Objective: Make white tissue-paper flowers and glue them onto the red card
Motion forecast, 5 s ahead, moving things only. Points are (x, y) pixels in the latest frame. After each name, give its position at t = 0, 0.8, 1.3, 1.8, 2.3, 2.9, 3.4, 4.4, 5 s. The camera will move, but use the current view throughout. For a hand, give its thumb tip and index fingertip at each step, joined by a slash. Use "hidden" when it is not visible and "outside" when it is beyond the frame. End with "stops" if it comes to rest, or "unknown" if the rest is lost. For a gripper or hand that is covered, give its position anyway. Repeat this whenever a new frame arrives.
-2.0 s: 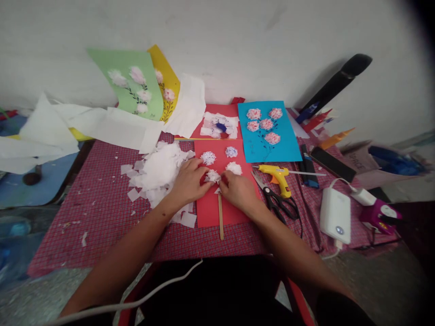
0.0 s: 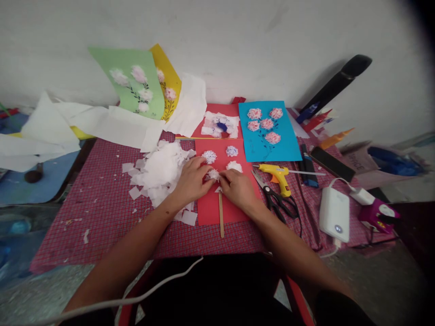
left hand: (213, 178)/(213, 170) (209, 183)/(213, 180) (210, 188)/(213, 189) (210, 188)/(216, 183) (209, 186)/(215, 182) (203, 187)/(207, 192) (202, 186)/(215, 185) (202, 181)/(215, 176) (200, 179)/(210, 177)
right hand: (221, 177)/(219, 178) (228, 183)/(223, 184) (228, 182)/(221, 179) (227, 182)/(221, 179) (227, 181)/(221, 178) (229, 181)/(224, 182) (228, 181)/(224, 182) (225, 182)/(216, 175) (225, 182)/(218, 176)

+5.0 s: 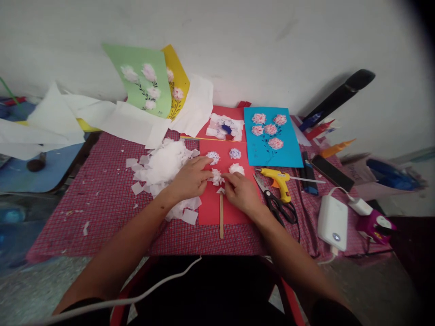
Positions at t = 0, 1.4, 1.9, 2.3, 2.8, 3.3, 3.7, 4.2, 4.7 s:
left hand: (203, 178)/(213, 178) (190, 205)/(191, 201) (185, 214)/(186, 214) (202, 213)/(194, 220) (187, 141)/(185, 165) (183, 147)/(180, 161) (189, 158)/(182, 150) (189, 163)/(186, 157) (194, 163)/(190, 156)
right hand: (227, 183)/(220, 176) (236, 220)/(230, 219) stops

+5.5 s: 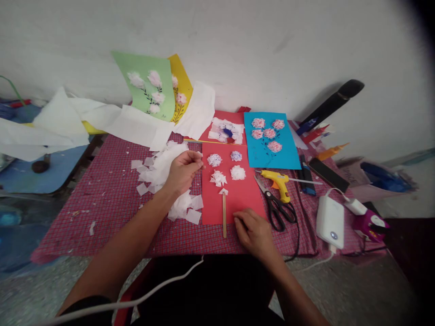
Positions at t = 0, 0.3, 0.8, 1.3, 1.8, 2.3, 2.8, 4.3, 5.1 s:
yellow hot glue gun: (279, 180) (279, 180) (279, 180) (279, 180) (279, 181) (280, 180) (304, 173) (253, 183) (254, 184)
left hand: (203, 164)/(199, 159) (200, 168)/(198, 160) (208, 167)/(202, 162) (209, 166)/(206, 165) (207, 165)/(205, 163) (207, 166)/(205, 164) (208, 168)/(207, 166) (206, 178)/(214, 178) (209, 189)/(218, 191)
right hand: (238, 219)/(233, 217) (238, 219)/(233, 217) (238, 219)/(233, 217) (238, 219)/(232, 218) (285, 188)/(285, 188) (281, 188)/(281, 190) (296, 188)/(298, 183) (243, 191)/(249, 197) (244, 192)/(246, 197)

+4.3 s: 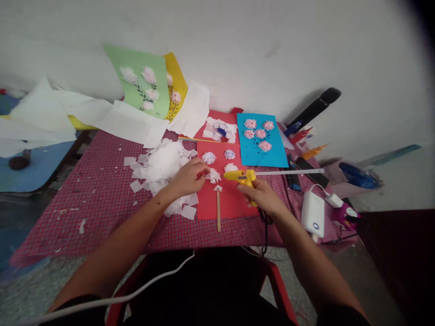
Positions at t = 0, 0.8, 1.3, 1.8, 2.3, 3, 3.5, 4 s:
left hand: (201, 175)/(209, 175) (204, 186)/(213, 187) (204, 183)/(214, 181) (203, 183)/(212, 185) (203, 185)/(212, 187) (204, 184)/(214, 183) (203, 183)/(210, 186) (204, 181)/(213, 180)
right hand: (237, 187)/(242, 192) (237, 188)/(239, 192) (236, 190)/(237, 192) (236, 191)/(237, 193) (233, 194)/(235, 197) (231, 193)/(236, 200) stops

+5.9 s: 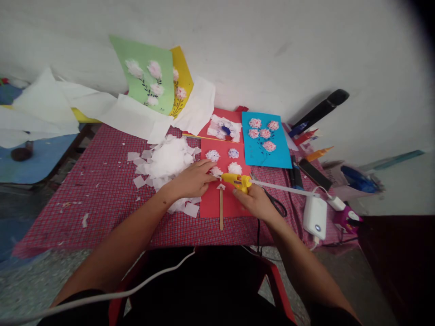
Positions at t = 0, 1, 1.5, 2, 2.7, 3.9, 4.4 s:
yellow hot glue gun: (241, 183) (252, 182) (251, 183) (249, 181) stops
left hand: (207, 182)/(218, 181) (207, 182)/(219, 180) (209, 181)/(219, 179) (209, 182)/(219, 184) (213, 181)/(220, 177) (218, 188)/(220, 185) (224, 188)/(226, 182)
right hand: (233, 190)/(228, 185) (241, 190)/(243, 194) stops

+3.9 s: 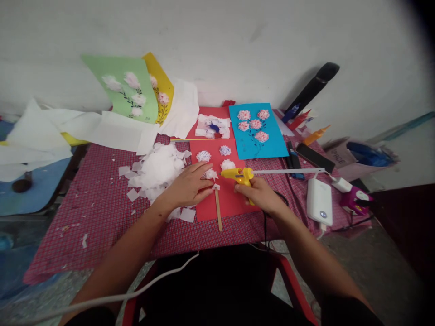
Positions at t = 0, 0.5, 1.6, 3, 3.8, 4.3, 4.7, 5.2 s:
left hand: (211, 190)/(214, 186) (217, 189)/(219, 181) (216, 189)/(216, 181) (217, 188)/(218, 177) (218, 187)/(218, 179) (219, 188)/(219, 181) (220, 183)/(218, 177) (191, 169)/(196, 167)

